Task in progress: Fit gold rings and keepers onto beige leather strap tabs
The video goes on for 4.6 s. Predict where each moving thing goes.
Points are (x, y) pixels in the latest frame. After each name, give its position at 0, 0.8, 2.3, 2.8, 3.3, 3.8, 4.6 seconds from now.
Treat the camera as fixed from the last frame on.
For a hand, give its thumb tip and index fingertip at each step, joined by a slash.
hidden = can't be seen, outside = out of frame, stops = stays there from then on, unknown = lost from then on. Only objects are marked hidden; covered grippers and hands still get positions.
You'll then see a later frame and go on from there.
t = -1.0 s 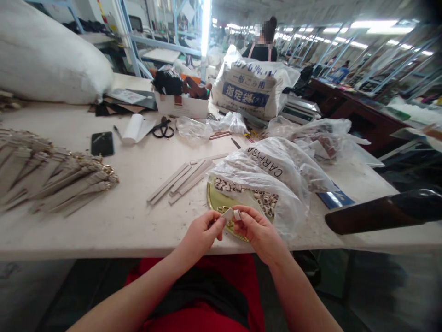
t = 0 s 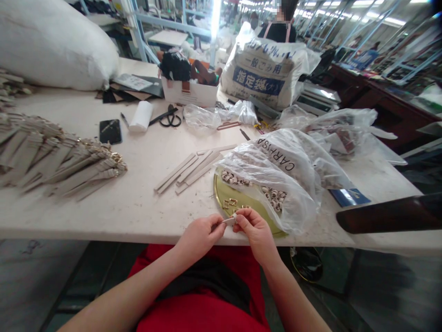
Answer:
beige leather strap with gold ring: (229, 220) (214, 231) (217, 243) (216, 248) (214, 246) (216, 246) (209, 243)
small beige keeper loop: (235, 219) (223, 234) (221, 242) (217, 247) (217, 244) (218, 244) (215, 240)
left hand: (225, 225)/(224, 235) (221, 230)/(219, 224) (219, 243)/(220, 242) (216, 247)/(222, 247) (214, 244)/(220, 237) (217, 244)/(212, 260) (209, 238)/(205, 250)
right hand: (236, 217)/(235, 216) (226, 230)/(222, 229) (225, 238)/(225, 239) (223, 243)/(220, 244) (223, 242)/(220, 243) (225, 241)/(223, 243) (221, 231)/(216, 228)

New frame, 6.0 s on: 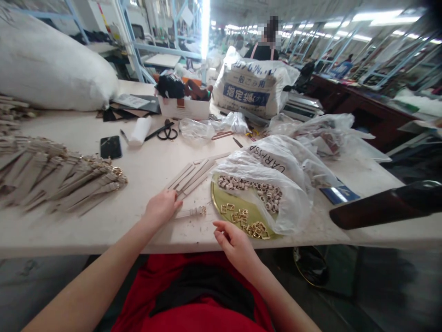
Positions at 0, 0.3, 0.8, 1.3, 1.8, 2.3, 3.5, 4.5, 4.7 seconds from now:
beige leather strap tab: (191, 181) (186, 179) (211, 214) (213, 238) (214, 218) (207, 247) (213, 240) (201, 223) (198, 226)
beige leather strap tab: (197, 184) (188, 184) (188, 201) stops
small beige keeper loop: hidden hidden hidden hidden (267, 196) (268, 203) (220, 236) (200, 223) (199, 224)
gold rectangular ring: hidden hidden hidden hidden hidden hidden hidden (221, 211) (215, 232)
left hand: (180, 201)/(176, 200) (169, 196)/(164, 200) (193, 229)/(187, 230) (201, 219)/(213, 214) (211, 229)/(212, 243) (215, 234)/(225, 244) (219, 242)/(218, 253) (209, 223)/(209, 225) (211, 226)/(210, 227)
right hand: (218, 234)/(214, 225) (222, 232)/(217, 225) (218, 208)/(212, 209) (208, 229)/(213, 241) (265, 199)/(263, 202) (265, 205)/(267, 203) (222, 234)/(222, 233) (224, 213)/(223, 213) (215, 227)/(216, 225)

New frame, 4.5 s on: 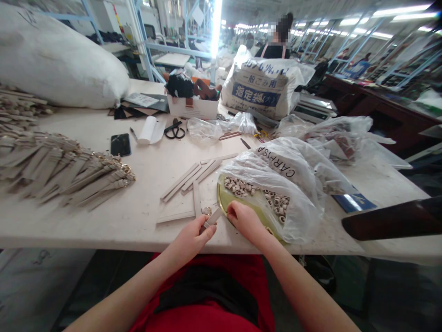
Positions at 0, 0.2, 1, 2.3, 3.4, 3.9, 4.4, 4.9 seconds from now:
beige leather strap tab: (207, 225) (204, 228) (207, 235) (216, 245) (210, 226) (209, 227) (202, 230) (212, 227)
gold rectangular ring: (227, 213) (221, 234) (227, 231) (217, 241) hidden hidden hidden hidden
small beige keeper loop: hidden hidden hidden hidden (236, 187) (236, 187) (225, 206) (221, 221)
left hand: (215, 226)/(215, 227) (217, 228)/(216, 229) (213, 237)/(213, 242) (220, 249)/(214, 258) (216, 225)/(214, 230) (214, 224)/(211, 229) (217, 210)/(214, 219) (219, 225)/(213, 232)
right hand: (230, 215)/(229, 215) (222, 229)/(223, 227) (232, 231)/(231, 233) (223, 247)/(224, 249) (238, 190)/(237, 189) (240, 192)/(239, 192) (229, 211)/(227, 203) (224, 221)/(224, 216)

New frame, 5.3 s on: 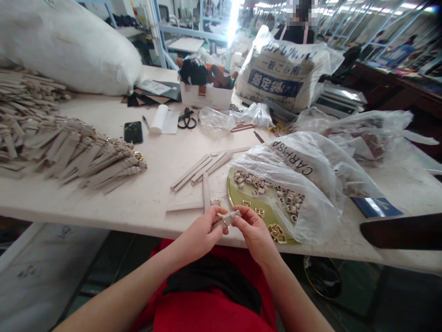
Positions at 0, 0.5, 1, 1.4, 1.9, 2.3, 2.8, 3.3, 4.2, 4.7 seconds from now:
beige leather strap with gold ring: (191, 207) (191, 207) (191, 207) (191, 207) (191, 207) (191, 207) (191, 207) (191, 207) (191, 207) (200, 206)
beige leather strap tab: (220, 223) (220, 225) (220, 235) (223, 241) (225, 243) (225, 241) (226, 240) (226, 240) (218, 240) (198, 203)
beige leather strap tab: (207, 194) (207, 194) (207, 194) (207, 194) (207, 194) (207, 194) (207, 194) (207, 194) (207, 194) (185, 209)
small beige keeper loop: (224, 224) (222, 230) (220, 235) (223, 241) (226, 243) hidden hidden hidden (219, 244) (202, 202)
gold rectangular ring: (224, 222) (228, 227) (240, 225) (245, 237) (243, 237) (241, 234) (241, 235) (241, 229) (234, 239) (213, 204)
small beige keeper loop: (235, 216) (233, 231) (228, 235) (229, 241) (230, 242) (229, 240) (229, 240) (229, 239) (224, 243) (207, 202)
left hand: (225, 224)/(228, 218) (223, 227)/(222, 219) (227, 241)/(226, 235) (226, 245)/(228, 240) (230, 246)/(234, 244) (230, 244)/(233, 241) (230, 248)/(230, 248) (227, 244)/(226, 254) (221, 241)/(213, 255) (202, 209)/(199, 205)
right hand: (233, 218)/(232, 211) (233, 224)/(227, 226) (235, 226)/(238, 232) (234, 233)/(236, 234) (236, 233)/(235, 236) (235, 229)/(234, 230) (236, 231)/(236, 230) (236, 226)/(235, 228) unknown

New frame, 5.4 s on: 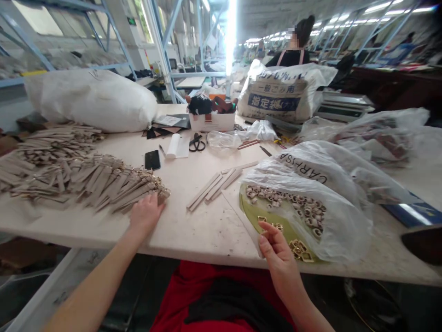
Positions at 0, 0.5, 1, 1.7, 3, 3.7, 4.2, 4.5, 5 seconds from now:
beige leather strap with gold ring: (153, 194) (153, 206) stops
beige leather strap tab: (156, 199) (162, 211) stops
beige leather strap tab: (214, 235) (220, 245) (228, 256) (232, 257) (243, 246) (238, 238) (237, 229) (238, 234) (238, 237)
small beige keeper loop: (191, 210) (172, 204) stops
gold rectangular ring: (166, 193) (180, 201) stops
small beige keeper loop: (195, 209) (176, 203) stops
small beige keeper loop: hidden hidden hidden (270, 202) (249, 242) (237, 238) (237, 229) (237, 235) (236, 238)
gold rectangular ring: hidden hidden hidden hidden hidden (263, 221) (253, 225) (250, 234) (251, 242)
left hand: (165, 203)/(158, 195) (233, 218)/(237, 220) (243, 233)/(249, 229) (243, 242)/(248, 238) (247, 243)/(246, 257) (241, 240)/(244, 243) (246, 235)/(244, 235) (247, 239)/(245, 244) (245, 242)/(241, 248)
right hand: (263, 237)/(261, 226) (267, 234)/(260, 228) (271, 194)/(271, 192) (267, 201)/(268, 197) (252, 239)/(249, 236) (259, 227)/(258, 224) (255, 229)/(253, 229) (248, 237)/(248, 238) (249, 253)/(242, 234)

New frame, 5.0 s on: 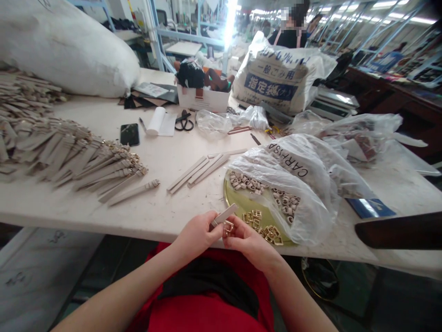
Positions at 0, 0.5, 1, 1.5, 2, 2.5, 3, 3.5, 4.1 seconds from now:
beige leather strap tab: (215, 222) (214, 223) (216, 235) (213, 239) (218, 238) (222, 237) (219, 238) (231, 222) (228, 224)
gold rectangular ring: (228, 227) (233, 216) (223, 228) (219, 231) (218, 233) (218, 234) hidden hidden hidden
small beige keeper loop: hidden hidden hidden hidden hidden hidden (275, 198) (247, 218) (236, 218)
left hand: (222, 227)/(218, 232) (217, 224)/(216, 234) (223, 232)/(219, 239) (224, 233)/(218, 239) (222, 235)/(216, 244) (231, 239)/(228, 230) (231, 236)/(223, 244) (235, 223)/(232, 233) (230, 223)/(224, 234)
right hand: (224, 238)/(220, 219) (235, 219)/(234, 214) (225, 231)/(226, 229) (222, 235)/(223, 235) (224, 238)/(226, 241) (231, 242)/(228, 246) (278, 202)/(277, 202) (246, 224)/(250, 220) (239, 220)/(240, 217)

